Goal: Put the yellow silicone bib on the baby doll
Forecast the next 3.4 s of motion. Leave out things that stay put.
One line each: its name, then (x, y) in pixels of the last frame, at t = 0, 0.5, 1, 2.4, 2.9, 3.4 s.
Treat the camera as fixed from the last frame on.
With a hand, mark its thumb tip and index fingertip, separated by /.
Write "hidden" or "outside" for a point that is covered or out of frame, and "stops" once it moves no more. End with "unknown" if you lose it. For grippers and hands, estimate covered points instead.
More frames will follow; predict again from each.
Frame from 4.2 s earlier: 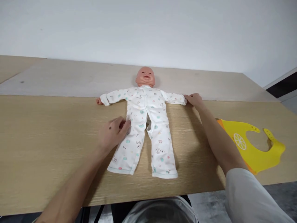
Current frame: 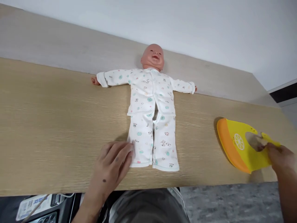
yellow silicone bib: (242, 144) (227, 131) (186, 94) (153, 85) (150, 84) (150, 85)
left hand: (130, 155)/(140, 143) (137, 116)/(142, 114) (145, 42)/(154, 70) (138, 51)/(134, 33) (138, 61)/(136, 49) (139, 55)/(142, 63)

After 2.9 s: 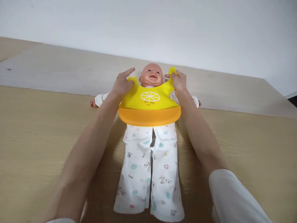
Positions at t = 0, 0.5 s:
left hand: (136, 81)/(135, 70) (138, 74)/(142, 80)
right hand: (170, 69)/(168, 72) (163, 79)/(163, 80)

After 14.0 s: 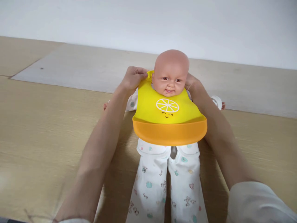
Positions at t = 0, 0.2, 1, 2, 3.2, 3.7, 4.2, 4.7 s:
baby doll in white pajamas: hidden (168, 136) (167, 133) (168, 133) (166, 131) stops
left hand: (148, 77)/(147, 76) (148, 74)/(149, 75) (153, 71)/(155, 71) (156, 72)/(159, 71) unknown

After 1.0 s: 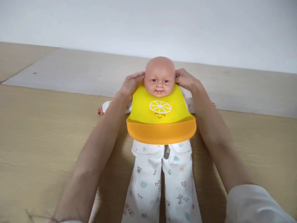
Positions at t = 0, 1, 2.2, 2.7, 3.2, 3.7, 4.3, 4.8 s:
right hand: (168, 84)/(167, 81) (170, 82)/(170, 79) (173, 79)/(168, 79) (172, 82)/(167, 82) (171, 85)/(167, 87) (167, 87)/(166, 88) (178, 94)/(174, 85) (194, 122)/(192, 118)

